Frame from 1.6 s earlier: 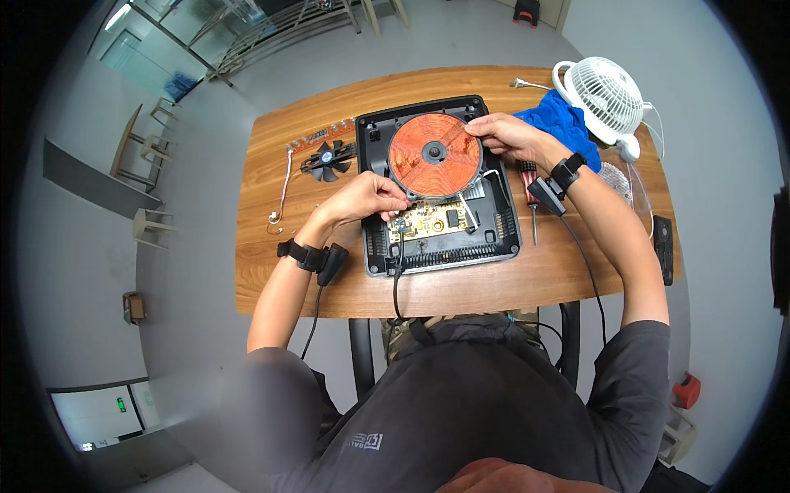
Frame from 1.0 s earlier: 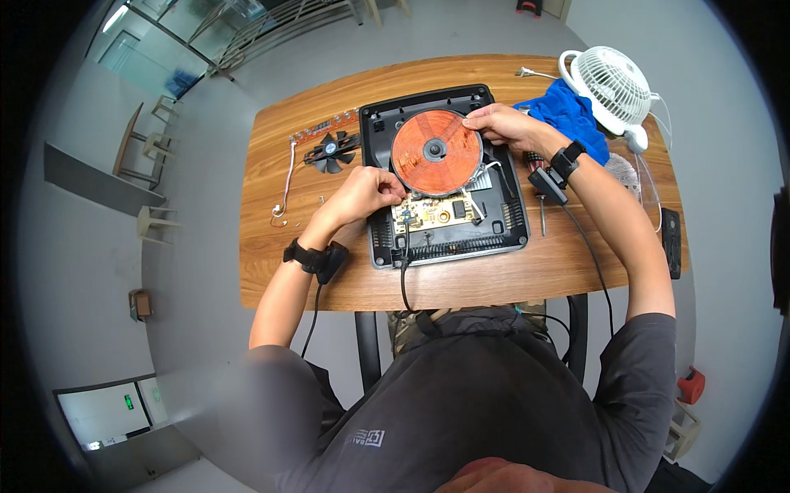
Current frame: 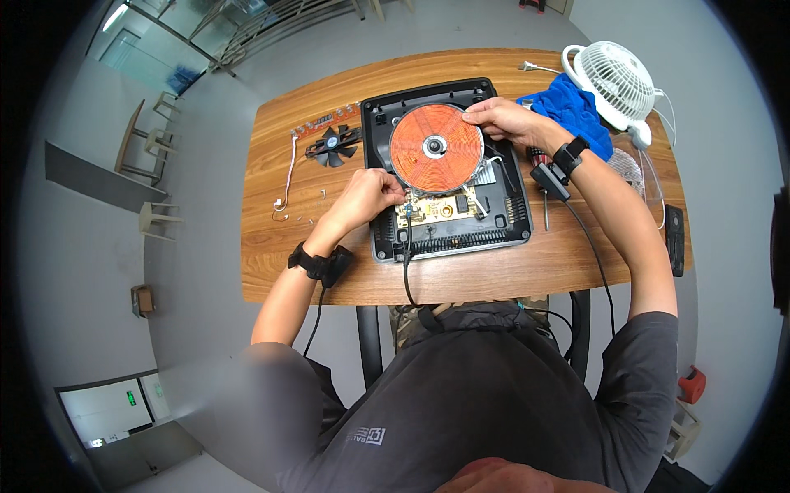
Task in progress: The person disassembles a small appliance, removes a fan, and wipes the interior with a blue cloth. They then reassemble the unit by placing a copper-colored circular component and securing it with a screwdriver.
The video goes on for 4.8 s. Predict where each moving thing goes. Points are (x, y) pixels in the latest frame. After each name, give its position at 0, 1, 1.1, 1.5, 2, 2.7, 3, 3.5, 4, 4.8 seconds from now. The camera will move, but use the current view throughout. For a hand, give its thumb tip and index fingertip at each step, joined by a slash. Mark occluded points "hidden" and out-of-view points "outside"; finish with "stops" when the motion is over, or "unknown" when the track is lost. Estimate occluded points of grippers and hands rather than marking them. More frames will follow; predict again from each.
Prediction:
right hand: (464, 115)/(465, 122) (465, 121)/(467, 127) (464, 120)/(466, 128) (465, 120)/(465, 126) (465, 124)/(466, 130) (475, 122)/(487, 116) (482, 161)/(493, 158) (502, 220)/(515, 203) (491, 225)/(507, 207) (490, 220)/(506, 203)

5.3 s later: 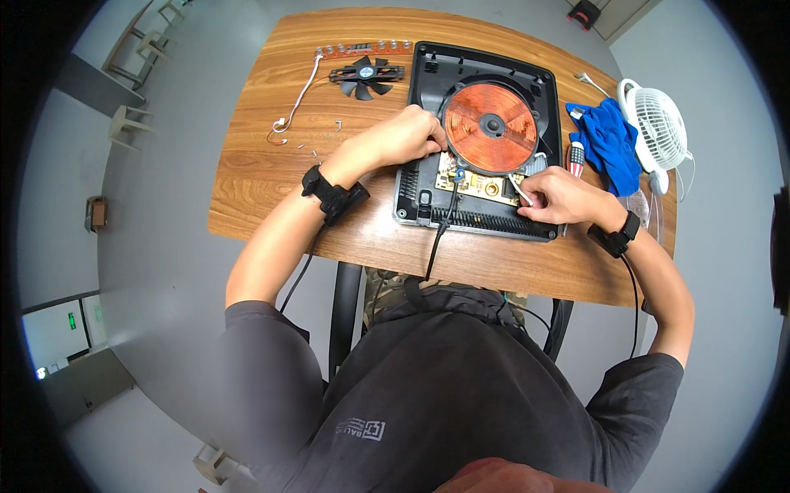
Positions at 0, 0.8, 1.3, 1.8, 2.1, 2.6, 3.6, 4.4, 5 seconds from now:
stars-and-stripes screwdriver: (575, 169) (575, 169) (575, 169) (575, 169) (575, 169) (575, 169) (575, 169) (564, 178) (603, 152)
left hand: (436, 146)/(444, 142) (435, 190)/(453, 147) (432, 184)/(452, 146) (428, 187)/(451, 148) (427, 185)/(448, 148) (432, 187)/(448, 148) (333, 123)/(333, 116) (331, 137)/(330, 129) (348, 113)/(346, 111)
right hand: (524, 213)/(546, 203) (529, 212)/(549, 206) (523, 214)/(542, 206) (521, 215)/(541, 206) (520, 216)/(538, 206) (521, 218)/(538, 208) (584, 128)/(595, 138) (559, 158)/(574, 157) (600, 132)/(610, 119)

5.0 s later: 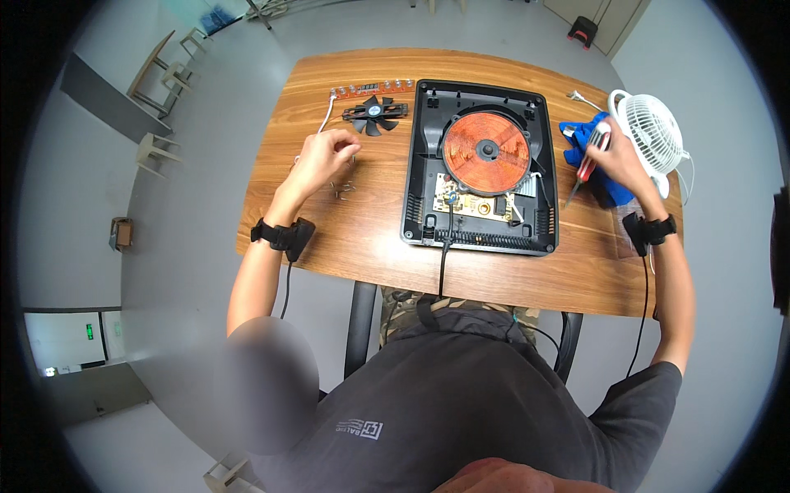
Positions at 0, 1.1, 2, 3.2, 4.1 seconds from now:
stars-and-stripes screwdriver: (589, 161) (479, 124) (477, 129) (449, 125) (442, 154)
small metal screw: (354, 154) (445, 173) (445, 178) (432, 171) hidden
left hand: (357, 148)/(355, 147) (443, 176)/(445, 165) (444, 181)/(445, 165) (429, 211)/(443, 176) (431, 212)/(438, 182)
right hand: (588, 143)/(597, 130) (470, 127)/(478, 91) (464, 134)/(483, 103) (458, 136)/(462, 114) (439, 177)/(442, 144)

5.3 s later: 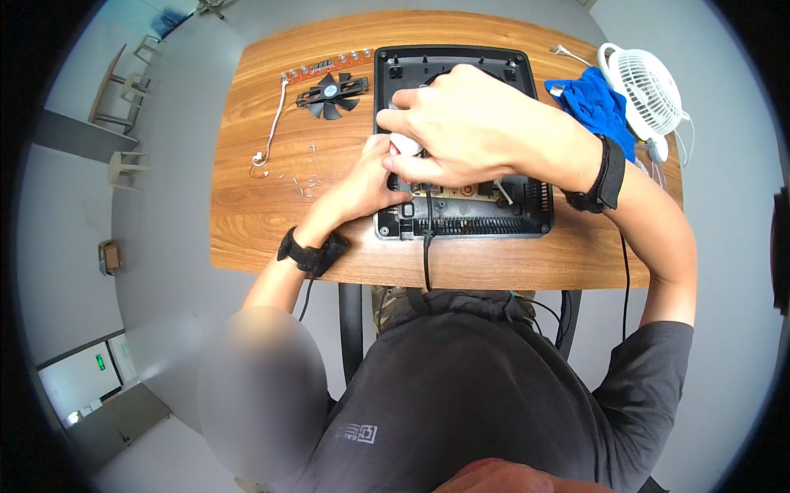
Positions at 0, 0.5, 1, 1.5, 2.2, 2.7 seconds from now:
stars-and-stripes screwdriver: (406, 150) (400, 168) (399, 161) (399, 160) (411, 171) (419, 179)
right hand: (400, 152)/(420, 128) (394, 167)/(403, 141) (398, 161)/(397, 126) (391, 155)/(395, 128) (403, 183)/(409, 159) (428, 160)/(406, 132)

